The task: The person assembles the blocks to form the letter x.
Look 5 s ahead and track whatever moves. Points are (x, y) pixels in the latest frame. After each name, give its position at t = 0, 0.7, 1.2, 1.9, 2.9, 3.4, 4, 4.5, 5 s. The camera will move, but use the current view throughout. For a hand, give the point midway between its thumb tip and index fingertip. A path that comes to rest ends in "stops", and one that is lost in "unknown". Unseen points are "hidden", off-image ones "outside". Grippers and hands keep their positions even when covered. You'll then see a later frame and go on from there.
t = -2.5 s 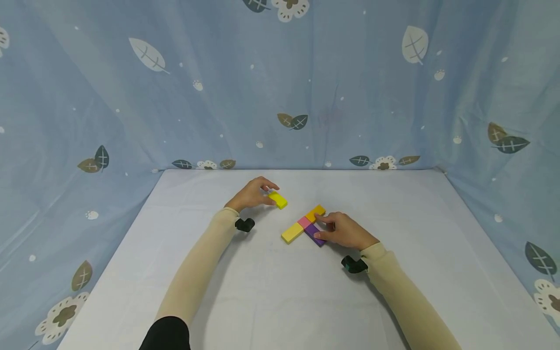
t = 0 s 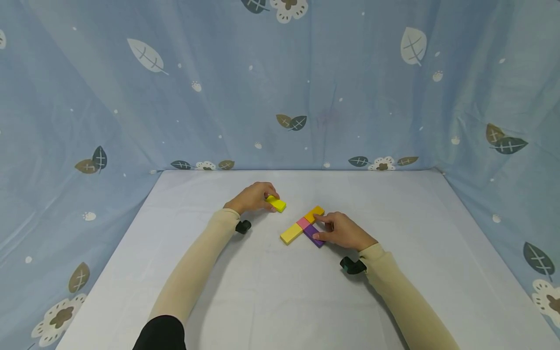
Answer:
bright yellow rectangular block: (277, 203) (277, 204) (278, 203) (280, 205) (285, 207) (286, 210) (289, 212) stops
left hand: (275, 207) (276, 208) (277, 207) (279, 208) (284, 210) (286, 214) (288, 215) stops

